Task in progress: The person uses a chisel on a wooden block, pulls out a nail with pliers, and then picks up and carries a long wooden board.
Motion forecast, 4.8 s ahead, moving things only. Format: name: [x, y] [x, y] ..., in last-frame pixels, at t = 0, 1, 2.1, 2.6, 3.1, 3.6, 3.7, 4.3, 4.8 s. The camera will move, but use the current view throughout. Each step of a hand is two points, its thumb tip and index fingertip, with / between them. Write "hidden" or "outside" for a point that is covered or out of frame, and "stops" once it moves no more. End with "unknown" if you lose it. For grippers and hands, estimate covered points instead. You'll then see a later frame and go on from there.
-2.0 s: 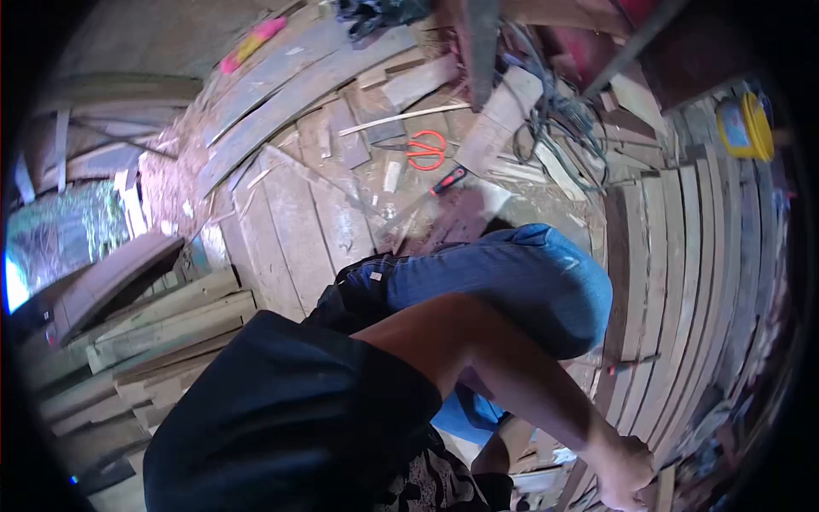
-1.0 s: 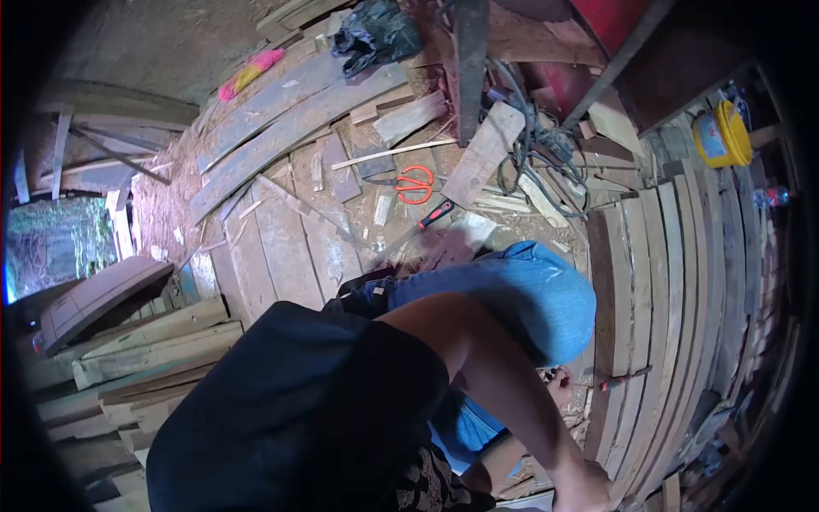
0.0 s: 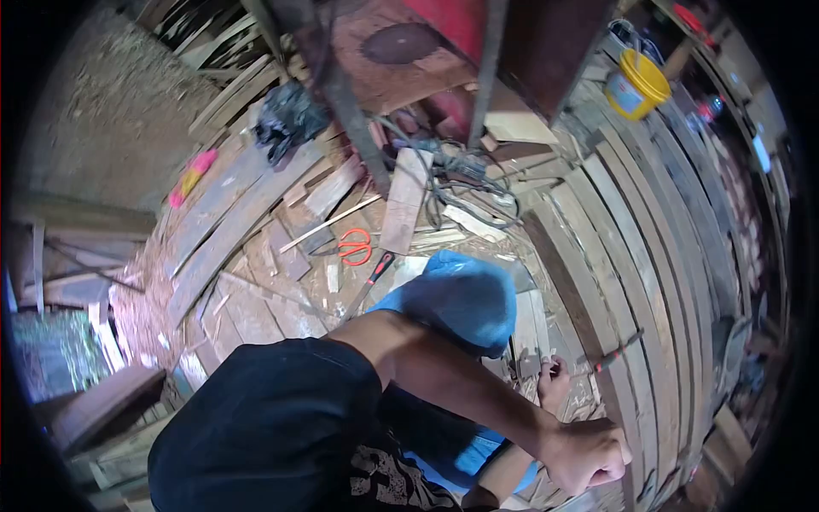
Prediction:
left hand: [585, 477]/[584, 477] [621, 482]/[592, 488] [634, 454]/[597, 472] [630, 454]/[597, 466] [623, 432]/[605, 447] [624, 441]/[595, 448] [620, 442]/[594, 448] [609, 451]/[578, 450] outside
right hand: [545, 362]/[553, 357] [534, 434]/[562, 413] [578, 439]/[573, 432] [585, 435]/[586, 427] [575, 422]/[584, 406] [578, 425]/[584, 413] [588, 428]/[591, 411] [588, 439]/[589, 416] [609, 500]/[574, 465]

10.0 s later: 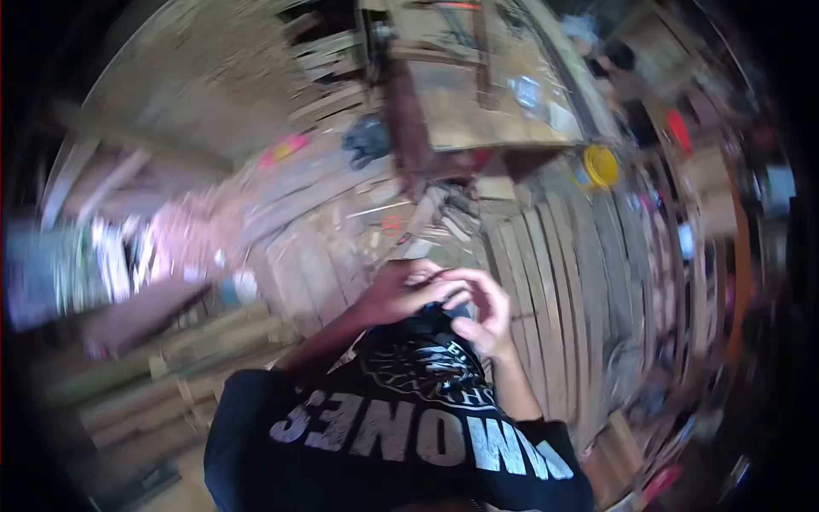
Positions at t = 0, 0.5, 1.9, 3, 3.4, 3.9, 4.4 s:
left hand: [444, 290]/[450, 279] [579, 315]/[574, 315] [715, 316]/[710, 319] [739, 295]/[735, 297] [742, 288]/[738, 291] [724, 340]/[721, 340] [715, 371]/[713, 372]
right hand: [451, 324]/[454, 274] [582, 364]/[592, 350] [687, 358]/[683, 361] [729, 314]/[727, 315] [737, 309]/[736, 309] [710, 358]/[707, 359] [704, 378]/[701, 379]

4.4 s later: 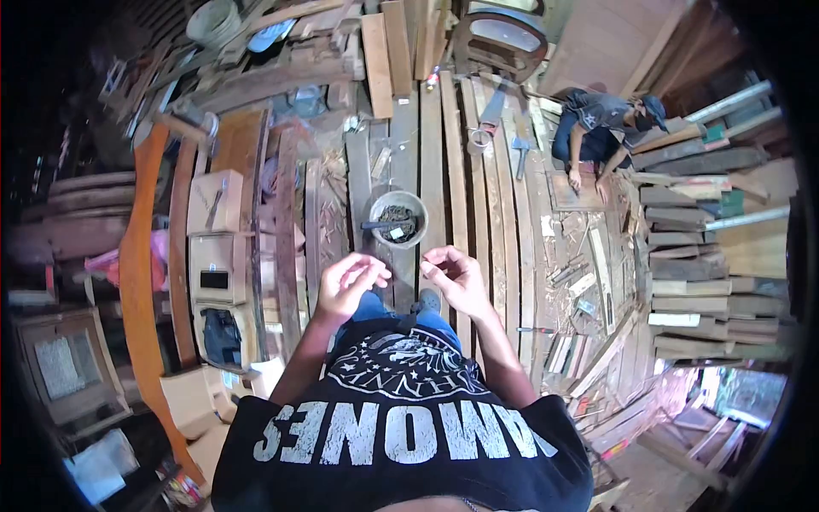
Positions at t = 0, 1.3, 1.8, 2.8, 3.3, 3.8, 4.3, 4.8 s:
left hand: [374, 270]/[379, 268] [451, 153]/[455, 161] [522, 122]/[522, 128] [521, 56]/[522, 63] [445, 21]/[448, 25] outside/[424, 2] outside outside
right hand: [425, 267]/[428, 260] [506, 184]/[506, 181] [565, 125]/[561, 125] [540, 84]/[535, 82] [477, 32]/[473, 32] [448, 16]/[444, 16] outside outside

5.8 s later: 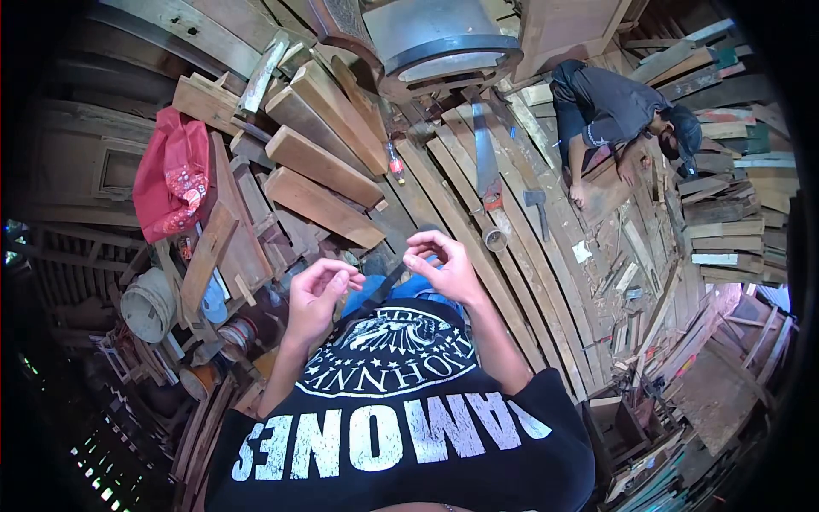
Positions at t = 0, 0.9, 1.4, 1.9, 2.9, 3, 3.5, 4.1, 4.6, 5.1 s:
left hand: [344, 273]/[352, 270] [251, 312]/[260, 310] [250, 328]/[260, 325] [243, 338]/[250, 332] [231, 355]/[237, 350] [233, 356]/[239, 350] [239, 363]/[248, 358] [240, 352]/[249, 350] [230, 354]/[240, 352] [229, 360]/[235, 356]
right hand: [405, 261]/[411, 245] [305, 323]/[315, 305] [302, 333]/[307, 316] [306, 329]/[306, 315] [290, 337]/[293, 325] [298, 341]/[301, 330] [328, 360]/[333, 350] [325, 349]/[330, 338] [319, 349]/[323, 339] [295, 348]/[299, 339]

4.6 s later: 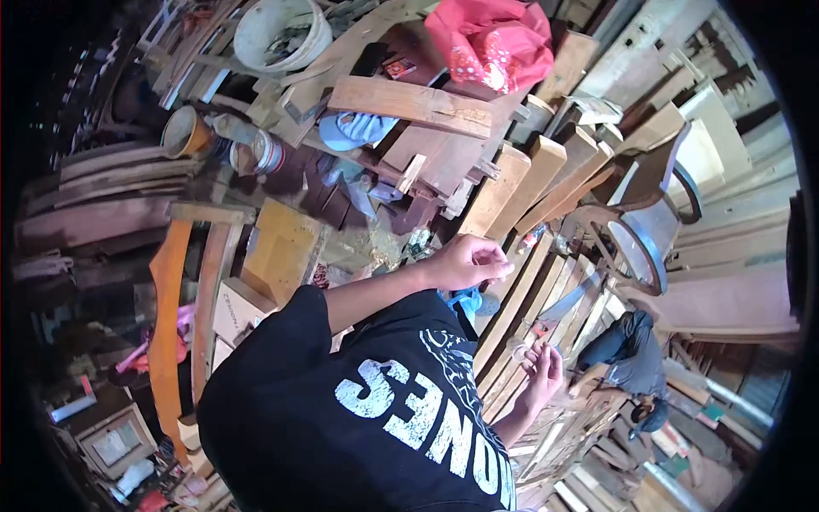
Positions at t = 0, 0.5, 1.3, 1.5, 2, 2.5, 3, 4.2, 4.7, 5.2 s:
left hand: [509, 270]/[503, 275] [477, 261]/[480, 264] [555, 401]/[552, 402] [511, 449]/[507, 448] [473, 488]/[466, 484] [475, 511]/[470, 506] outside outside outside outside
right hand: [547, 350]/[545, 344] [540, 332]/[539, 326] [471, 449]/[469, 446] [447, 467]/[446, 463] [403, 493]/[404, 489] [412, 498]/[413, 494] outside outside outside outside

